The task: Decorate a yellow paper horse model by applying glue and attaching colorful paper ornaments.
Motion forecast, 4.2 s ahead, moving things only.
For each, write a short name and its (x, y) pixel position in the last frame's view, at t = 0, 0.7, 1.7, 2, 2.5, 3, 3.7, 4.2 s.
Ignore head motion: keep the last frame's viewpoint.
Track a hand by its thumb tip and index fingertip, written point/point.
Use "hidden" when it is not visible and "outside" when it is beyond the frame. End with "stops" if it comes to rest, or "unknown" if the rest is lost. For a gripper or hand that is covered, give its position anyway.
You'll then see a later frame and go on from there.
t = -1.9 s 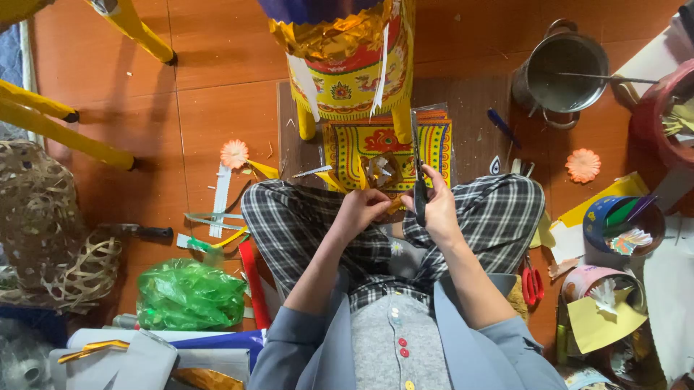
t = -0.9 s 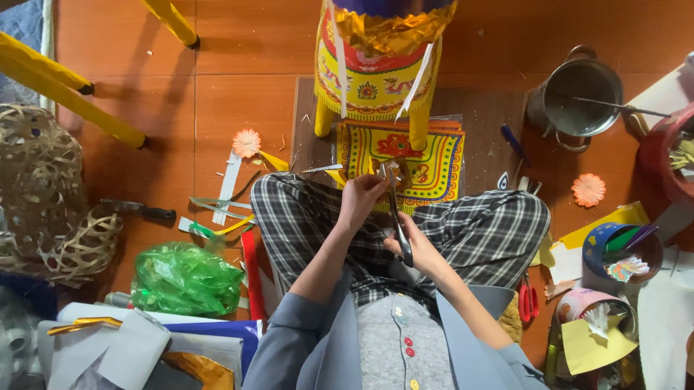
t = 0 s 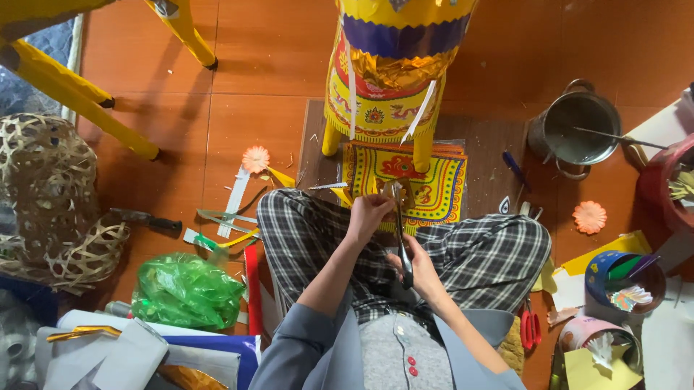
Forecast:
black-handled scissors: (402, 244) (401, 242) (408, 238) (413, 236) (515, 282) outside (555, 372) hidden
gold foil scrap with tape pieces: (395, 193) (396, 194) (394, 193) (395, 196) (395, 196) (395, 196) (448, 219) (568, 219)
left hand: (397, 204)/(396, 206) (392, 206)/(391, 211) (384, 207)/(389, 198) (376, 200)/(373, 190) (376, 197)/(365, 186) (389, 203)/(384, 191) (429, 231)/(428, 199) (345, 189)/(343, 186)
right hand: (386, 257)/(394, 236) (383, 252)/(392, 236) (401, 246)/(399, 240) (405, 246)/(403, 240) (493, 289)/(513, 270) outside (487, 219)/(486, 209) (581, 233)/(581, 229)

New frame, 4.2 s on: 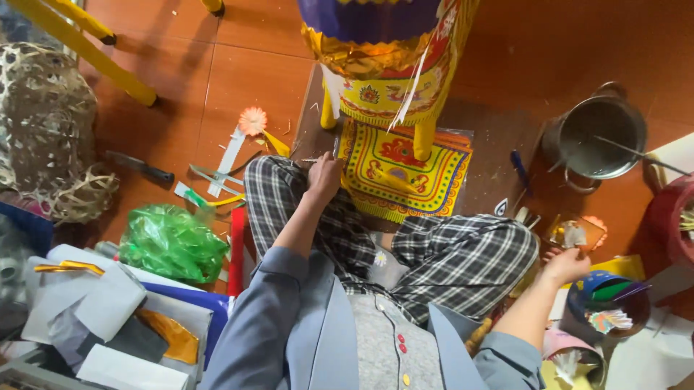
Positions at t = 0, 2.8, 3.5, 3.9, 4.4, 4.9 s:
gold foil scrap with tape pieces: (568, 233) hidden hidden hidden hidden (593, 237)
pointed yellow paper ear: (345, 182) hidden hidden (387, 217) (398, 211) (392, 205)

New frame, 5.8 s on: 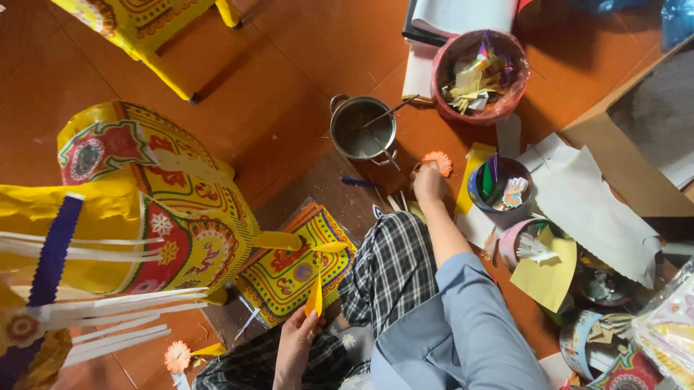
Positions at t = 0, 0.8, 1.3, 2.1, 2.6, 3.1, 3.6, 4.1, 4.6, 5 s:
pointed yellow paper ear: (314, 298) (305, 307) (308, 305) (270, 312) (267, 305) (263, 300) (264, 301) (267, 307) (280, 296) (286, 295)
left hand: (316, 310)/(319, 302) (307, 321)/(312, 313) (309, 318)/(317, 311) (282, 316)/(272, 299) (275, 310)/(269, 302) (268, 317)/(268, 309) (267, 315)/(269, 309) (268, 314)/(275, 311) (280, 309)/(284, 303) (276, 300)/(258, 292)
right hand: (411, 174)/(424, 164) (429, 165)/(433, 162) (427, 165)/(431, 166) (270, 308)/(273, 310) (269, 298)/(268, 305) (253, 317)/(259, 315) (251, 318)/(263, 317) (263, 300)/(260, 300) (275, 293)/(282, 299) (338, 245)/(335, 237)

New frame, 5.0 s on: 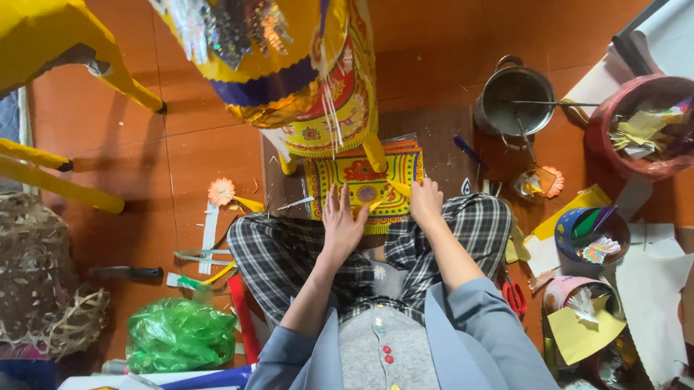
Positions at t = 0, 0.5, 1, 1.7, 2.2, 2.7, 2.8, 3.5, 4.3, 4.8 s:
pointed yellow paper ear: (400, 188) (389, 194) (380, 202) (366, 214) (361, 212) (362, 217) (364, 216) (382, 222) (392, 249) (394, 256)
left hand: (369, 202)/(346, 186) (392, 205)/(393, 197) (377, 213)/(378, 207) (354, 221)/(360, 226) (347, 226)/(352, 223) (350, 234)/(351, 240) (352, 235)/(353, 239) (372, 237)/(366, 243) (386, 255)/(390, 256) (394, 261)/(391, 263)
right hand: (412, 195)/(413, 186) (387, 216)/(384, 207) (385, 199)/(383, 203) (471, 103)/(474, 109) (465, 97)/(490, 84) (474, 132)/(488, 109) (475, 133)/(491, 111) (395, 230)/(384, 222) (411, 255)/(411, 255) (457, 254)/(459, 256)

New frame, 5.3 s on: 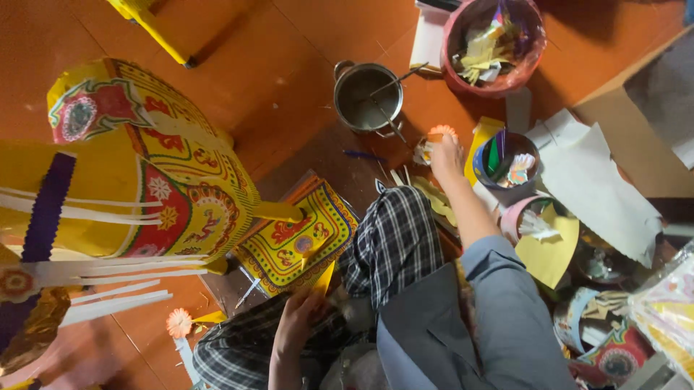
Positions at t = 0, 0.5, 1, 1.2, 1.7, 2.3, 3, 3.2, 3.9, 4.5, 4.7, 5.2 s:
pointed yellow paper ear: (308, 258) (308, 258) (308, 258) (308, 258) hidden hidden hidden hidden hidden (289, 251) (291, 251) (293, 255)
pointed yellow paper ear: (323, 280) (320, 278) (314, 282) (307, 274) (291, 266) (278, 275) (290, 269) (290, 269) (300, 272) (289, 246) (292, 244) (297, 251)
thin glue applicator stick: (388, 120) (388, 120) (388, 120) (388, 120) (388, 120) (388, 120) (388, 120) (388, 120) (388, 120) (388, 120) (386, 112) (358, 133)
left hand: (321, 290)/(324, 297) (318, 287)/(323, 291) (312, 289)/(322, 292) (299, 283)/(311, 290) (303, 280)/(292, 262) (283, 284)/(286, 281) (290, 283)/(293, 279) (290, 283)/(293, 279) (296, 285)/(295, 271) (292, 278)/(303, 256) (306, 274)/(309, 259) (307, 274)/(308, 269)
right hand: (436, 149)/(435, 130) (432, 150)/(434, 147) (439, 151)/(440, 126) (446, 147)/(443, 128) (318, 260)/(290, 273) (307, 270)/(277, 288) (288, 282)/(276, 235) (287, 282)/(275, 236) (300, 256)/(297, 216) (341, 174)/(340, 169) (404, 127)/(404, 127) (380, 156)/(375, 142)

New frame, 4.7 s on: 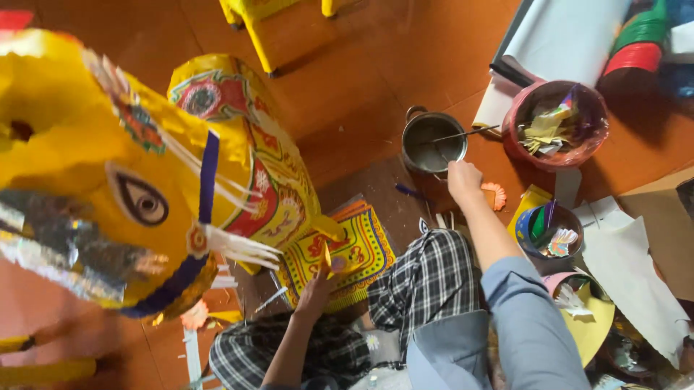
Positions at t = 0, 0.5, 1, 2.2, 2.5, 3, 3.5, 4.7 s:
pointed yellow paper ear: (324, 263) (323, 268) (311, 279) (283, 276) (280, 280) (274, 287) (283, 284) (297, 273)
pointed yellow paper ear: (327, 257) (328, 265) (315, 278) (299, 275) (291, 280) (285, 287) (291, 287) (306, 276)
thin glue applicator stick: (442, 155) (424, 168) (421, 158) (361, 256) (340, 290) (340, 289) (341, 282) (430, 155)
left hand: (334, 289)/(341, 276) (333, 290)/(334, 285) (327, 297)/(325, 299) (307, 283)/(313, 288) (301, 285)/(310, 282) (294, 292)/(304, 284) (293, 304)/(297, 311) (309, 291)/(314, 296)
right hand: (455, 173)/(454, 173) (437, 195)/(433, 180) (438, 175)/(433, 163) (410, 254)/(402, 246) (387, 292)/(372, 287) (387, 288)/(374, 283) (386, 281)/(375, 277) (449, 161)/(446, 163)

